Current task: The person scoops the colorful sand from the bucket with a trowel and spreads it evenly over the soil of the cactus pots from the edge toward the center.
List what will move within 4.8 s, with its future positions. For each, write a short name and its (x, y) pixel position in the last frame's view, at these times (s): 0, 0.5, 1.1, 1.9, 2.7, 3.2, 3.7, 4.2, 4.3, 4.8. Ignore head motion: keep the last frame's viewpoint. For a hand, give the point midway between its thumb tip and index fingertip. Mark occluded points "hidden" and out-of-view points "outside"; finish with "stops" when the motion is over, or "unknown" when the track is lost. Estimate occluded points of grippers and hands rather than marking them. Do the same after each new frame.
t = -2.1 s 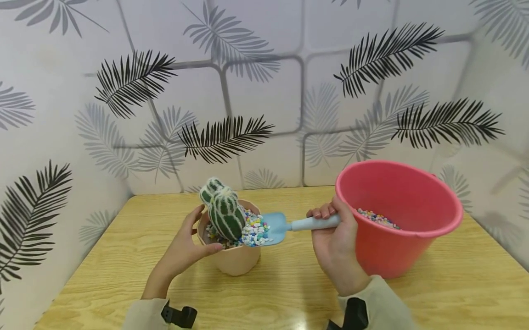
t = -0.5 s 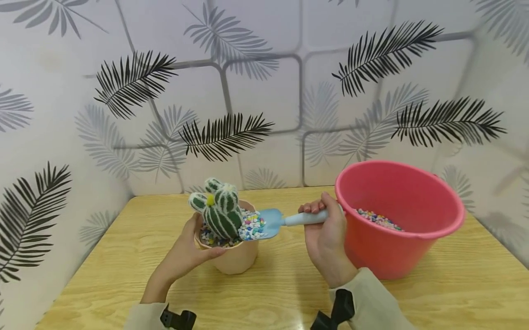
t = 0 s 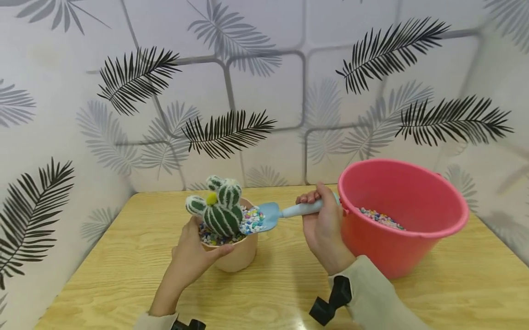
light blue trowel: (283, 214) (282, 209) (279, 206) (278, 202) (277, 195) (279, 194) (285, 195) (288, 196) (290, 194) (312, 185)
left hand: (224, 224) (221, 224) (219, 224) (223, 225) (222, 223) (223, 224) (222, 225) (222, 227) (220, 227) (218, 233)
right hand: (315, 187) (311, 179) (300, 175) (293, 171) (290, 161) (289, 164) (296, 162) (302, 160) (304, 160) (330, 150)

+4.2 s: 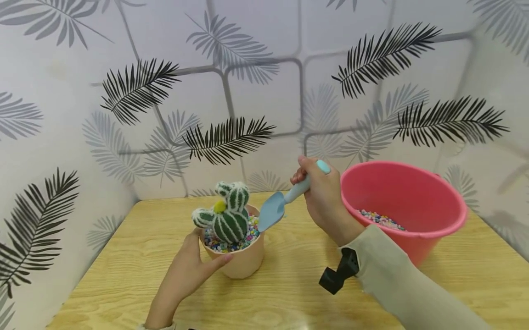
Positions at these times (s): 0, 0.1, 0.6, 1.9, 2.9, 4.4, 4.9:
light blue trowel: (288, 199) (290, 198) (311, 188) (402, 173) (428, 182) (410, 205) (392, 207)
left hand: (223, 231) (222, 232) (220, 238) (257, 248) (297, 225) (356, 196) (357, 196)
right hand: (301, 164) (302, 164) (328, 153) (434, 137) (442, 146) (384, 176) (375, 179)

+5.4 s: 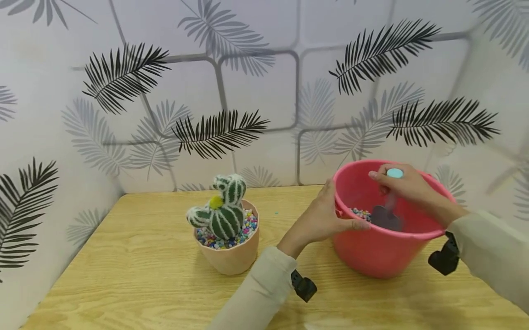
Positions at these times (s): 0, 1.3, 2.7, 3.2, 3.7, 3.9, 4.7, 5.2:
light blue trowel: (389, 205) (378, 202) (393, 186) (395, 184) (395, 184) (396, 184) (382, 184) (362, 188)
left hand: (351, 196) (353, 196) (351, 195) (351, 195) (350, 195) (346, 196) (313, 200) (293, 207)
right hand: (367, 181) (400, 158) (439, 158) (446, 160) unknown

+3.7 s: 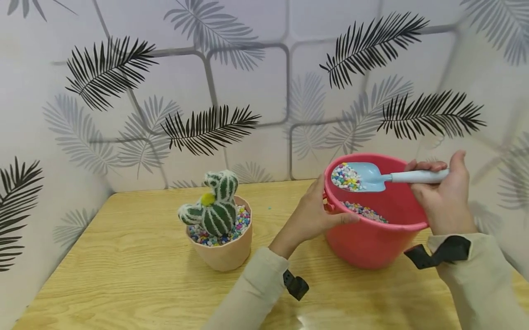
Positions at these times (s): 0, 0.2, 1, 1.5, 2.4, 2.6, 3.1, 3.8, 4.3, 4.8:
light blue trowel: (386, 177) (386, 177) (373, 178) (354, 182) (319, 191) (310, 192) (299, 195) (282, 209) (279, 215) (275, 213)
left hand: (341, 189) (338, 190) (306, 195) (286, 203) (247, 226) (230, 230) (199, 225) (200, 217) (210, 224) (208, 225)

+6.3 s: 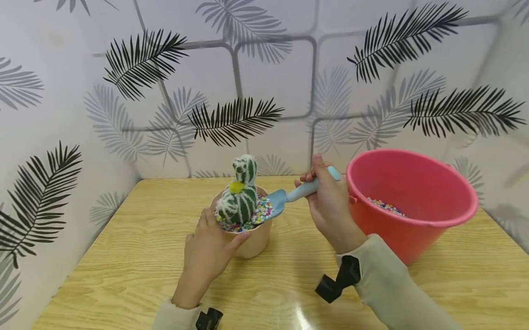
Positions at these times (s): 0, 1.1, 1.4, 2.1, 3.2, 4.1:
light blue trowel: (289, 196) (289, 191) (289, 190) (309, 176) (416, 158) hidden
right hand: (313, 164) (305, 156) (305, 156) (334, 141) (461, 128) unknown

